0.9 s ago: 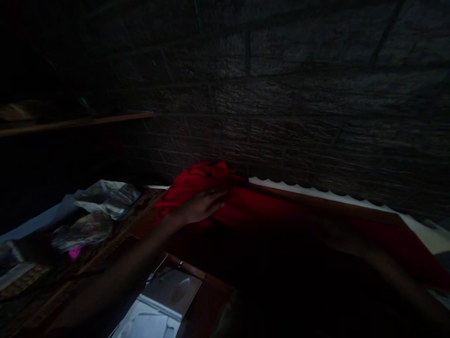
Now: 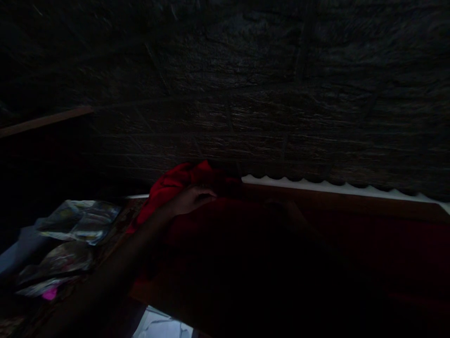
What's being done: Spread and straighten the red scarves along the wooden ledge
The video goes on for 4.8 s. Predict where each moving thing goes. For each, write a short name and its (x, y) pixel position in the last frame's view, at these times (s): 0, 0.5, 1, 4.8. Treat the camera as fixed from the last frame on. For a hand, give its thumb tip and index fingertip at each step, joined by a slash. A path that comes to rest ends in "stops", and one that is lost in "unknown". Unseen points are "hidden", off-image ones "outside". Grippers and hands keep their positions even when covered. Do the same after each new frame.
right hand: (266, 206)/(262, 206) (269, 200)/(265, 201) (272, 202)/(269, 206) (278, 267)/(274, 251)

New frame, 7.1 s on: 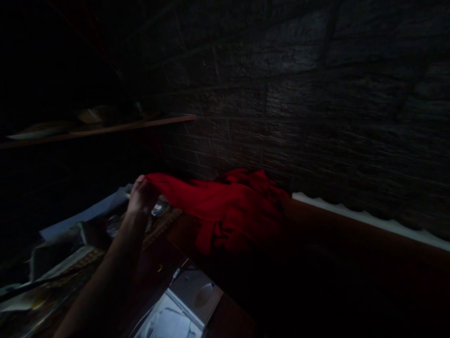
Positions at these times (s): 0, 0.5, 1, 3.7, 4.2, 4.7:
long red scarf: (243, 214) (223, 215) (213, 202) (276, 225) (295, 235) (298, 241)

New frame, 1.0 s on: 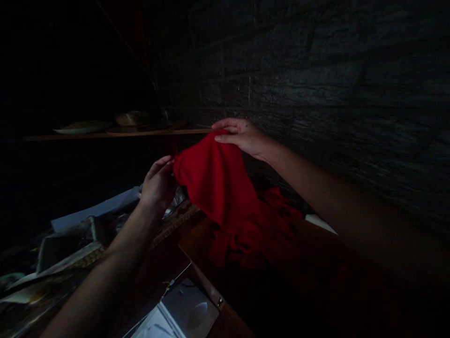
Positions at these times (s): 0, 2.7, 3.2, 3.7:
long red scarf: (239, 214) (290, 245) (311, 258) (312, 265)
right hand: (214, 140)/(211, 128) (328, 244)/(329, 243) (445, 324)/(441, 296) outside

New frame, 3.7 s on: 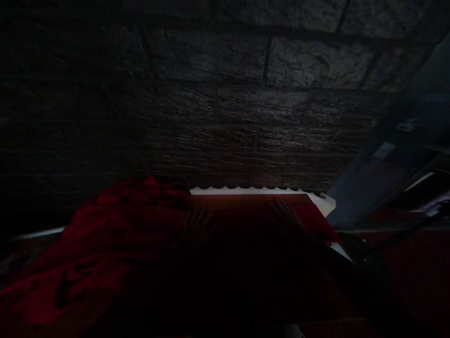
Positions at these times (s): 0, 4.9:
long red scarf: (197, 235) (114, 241)
left hand: (214, 225)/(211, 210) outside

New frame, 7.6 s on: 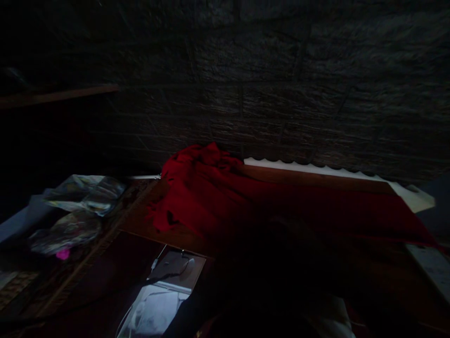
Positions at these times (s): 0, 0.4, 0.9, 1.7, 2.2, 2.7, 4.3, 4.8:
left hand: (245, 275)/(258, 259) (261, 280)/(274, 266) (224, 196)/(227, 187) (210, 180)/(204, 181) (197, 162)/(194, 166) unknown
right hand: (269, 224)/(262, 222) (253, 221)/(253, 217) (263, 207)/(261, 208) (258, 207)/(258, 209) (259, 208)/(256, 207) (260, 207)/(257, 206) (239, 202)/(237, 200) unknown

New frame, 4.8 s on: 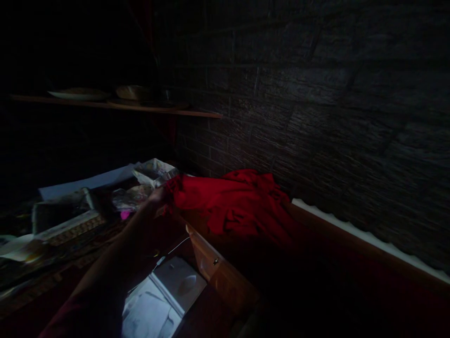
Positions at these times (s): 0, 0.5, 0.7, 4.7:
long red scarf: hidden hidden (250, 186) (268, 220)

